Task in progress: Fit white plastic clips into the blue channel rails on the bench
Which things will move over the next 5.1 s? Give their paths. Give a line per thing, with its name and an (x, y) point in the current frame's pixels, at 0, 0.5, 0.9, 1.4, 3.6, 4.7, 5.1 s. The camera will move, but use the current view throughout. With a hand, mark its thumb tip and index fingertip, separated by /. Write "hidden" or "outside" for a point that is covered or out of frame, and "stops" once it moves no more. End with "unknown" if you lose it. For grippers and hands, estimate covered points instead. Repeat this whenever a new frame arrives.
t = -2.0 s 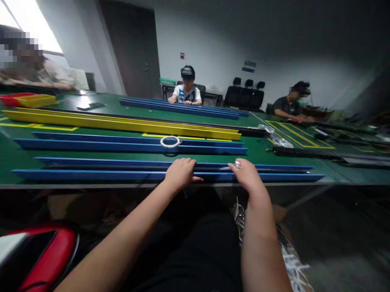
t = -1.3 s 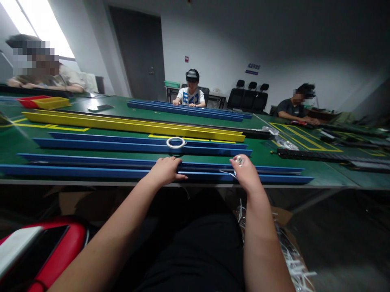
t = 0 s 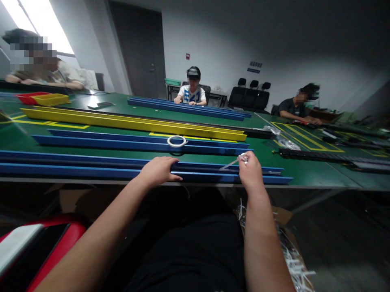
long crumpled white backing strip: (243, 158) (250, 158) (238, 169) (239, 166) (256, 159) (235, 172) (281, 167)
left hand: (182, 179)/(179, 162) (206, 181)/(200, 166) (228, 181)/(216, 168) (216, 181)/(206, 167) (207, 179)/(199, 166) stops
right hand: (242, 158)/(241, 160) (244, 157)/(246, 160) (235, 169)/(237, 169) (237, 166)/(235, 166) (252, 153)/(247, 161) (238, 170)/(240, 169) (278, 167)/(283, 162)

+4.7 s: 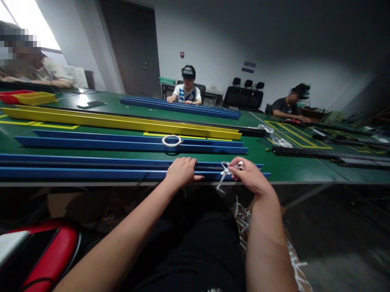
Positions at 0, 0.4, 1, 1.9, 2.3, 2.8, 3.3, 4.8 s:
long crumpled white backing strip: (229, 170) (274, 164) (283, 184) hidden hidden hidden hidden hidden
right hand: (232, 168)/(234, 166) (270, 164)/(275, 159) (287, 171)/(271, 163) (216, 165)/(217, 160) (208, 169)/(209, 166) (208, 169)/(209, 166) (208, 168)/(208, 166) (209, 166)/(204, 165)

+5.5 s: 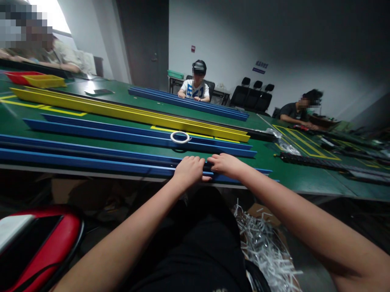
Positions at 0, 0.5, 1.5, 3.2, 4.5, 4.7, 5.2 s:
short white backing strip: hidden hidden (232, 166) (226, 159) (226, 160) (224, 160) (222, 160)
right hand: (216, 171)/(217, 172) (213, 171)/(217, 172) (235, 165)/(231, 165) (227, 159)/(223, 151) (225, 158)/(227, 159) (224, 159)/(225, 160) (222, 159)/(222, 159)

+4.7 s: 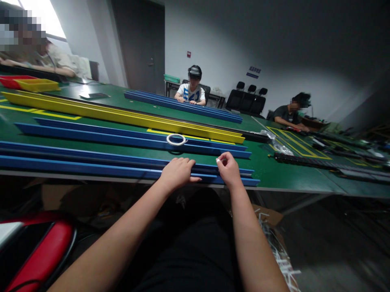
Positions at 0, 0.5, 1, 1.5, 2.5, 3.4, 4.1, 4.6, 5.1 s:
short white backing strip: (218, 161) (216, 161) (212, 160) (216, 161) (232, 152) (217, 151) (212, 152) (209, 150) (199, 149)
left hand: (200, 180)/(194, 166) (200, 180)/(193, 166) (200, 180)/(193, 166) (200, 180)/(193, 166) (200, 180)/(193, 166) (200, 179)/(193, 166) (201, 174)/(198, 161) (209, 165)/(208, 165) (201, 152)/(199, 154)
right hand: (218, 159)/(220, 160) (216, 159)/(217, 160) (217, 162)/(213, 155) (217, 160)/(215, 161) (232, 156)/(230, 158) (216, 147)/(214, 149) (212, 144)/(210, 146) (210, 146)/(206, 147) (200, 153)/(199, 152)

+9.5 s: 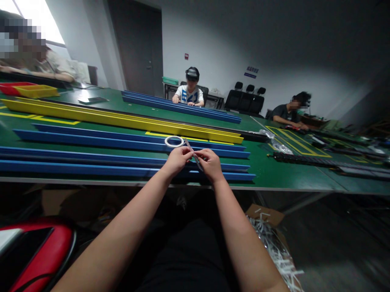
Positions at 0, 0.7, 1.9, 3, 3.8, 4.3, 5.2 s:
short white backing strip: (194, 154) (195, 154) (196, 153) (194, 154) (198, 156) (200, 157) (205, 158)
left hand: (196, 153)/(195, 155) (197, 154)/(197, 156) (196, 154)/(192, 152) (197, 154)/(195, 156) (197, 155)/(199, 154) (198, 177)/(193, 161) (199, 176)/(190, 164)

